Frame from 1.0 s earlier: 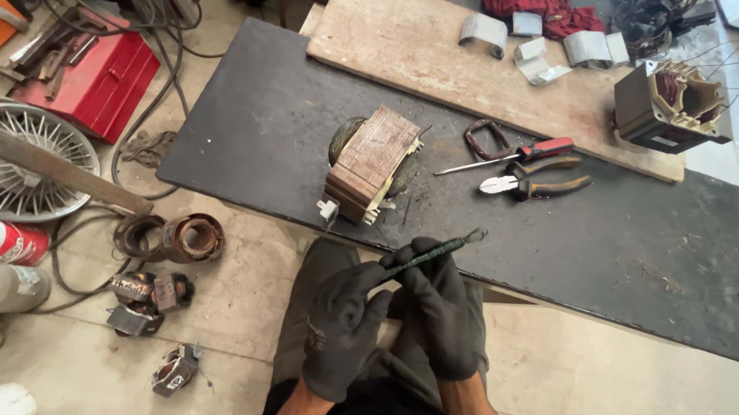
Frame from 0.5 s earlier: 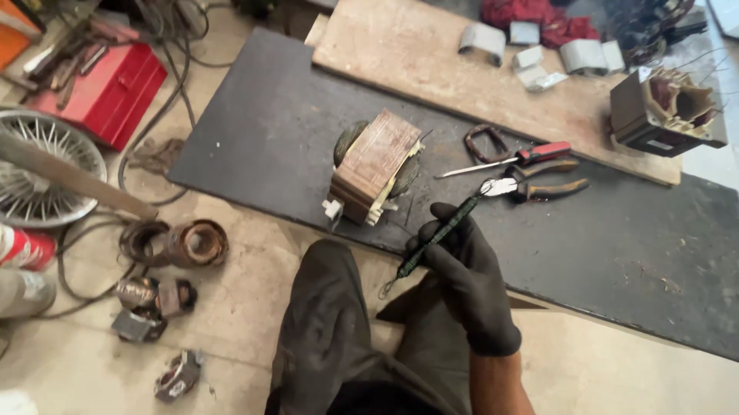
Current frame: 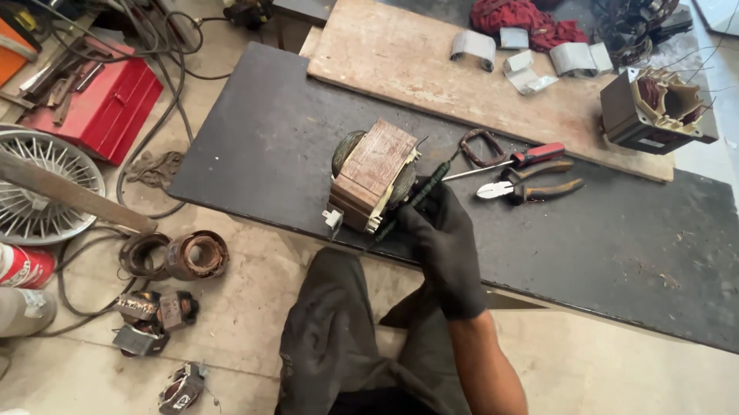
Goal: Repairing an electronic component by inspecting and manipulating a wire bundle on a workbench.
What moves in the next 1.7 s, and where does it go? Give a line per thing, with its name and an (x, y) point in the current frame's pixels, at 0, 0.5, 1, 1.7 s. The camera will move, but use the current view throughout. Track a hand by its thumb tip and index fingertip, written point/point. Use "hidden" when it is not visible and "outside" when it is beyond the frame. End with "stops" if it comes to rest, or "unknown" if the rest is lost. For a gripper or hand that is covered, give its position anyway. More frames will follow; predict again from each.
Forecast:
green coiled wire bundle: (416, 199) (420, 196) (426, 204) (421, 230)
left hand: (339, 312)/(339, 292) (320, 289)/(323, 276) (317, 192)/(327, 182) (320, 177)/(329, 183)
right hand: (402, 207)/(404, 186) (410, 203)/(417, 182) (413, 211)/(410, 199) (409, 224)/(415, 223)

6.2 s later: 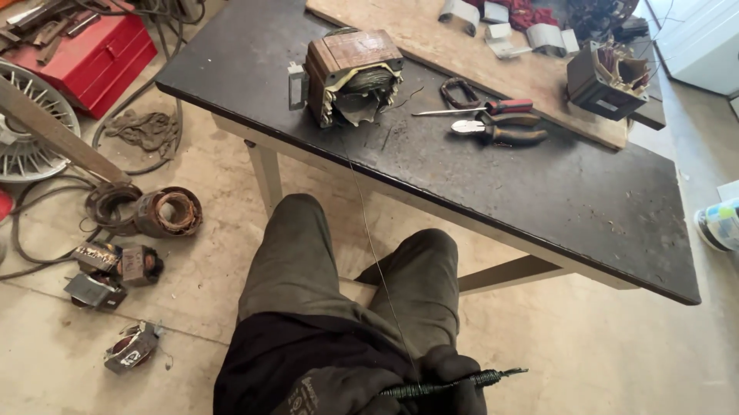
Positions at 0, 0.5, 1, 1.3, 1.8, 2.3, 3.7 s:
green coiled wire bundle: (448, 384) (448, 379) (438, 377) (455, 378) (453, 376) (453, 380) outside
right hand: (468, 375)/(476, 376) (452, 375)/(441, 368) (446, 370)/(454, 348) (446, 376)/(457, 357) (451, 381)/(461, 356) (457, 379)/(461, 363) outside

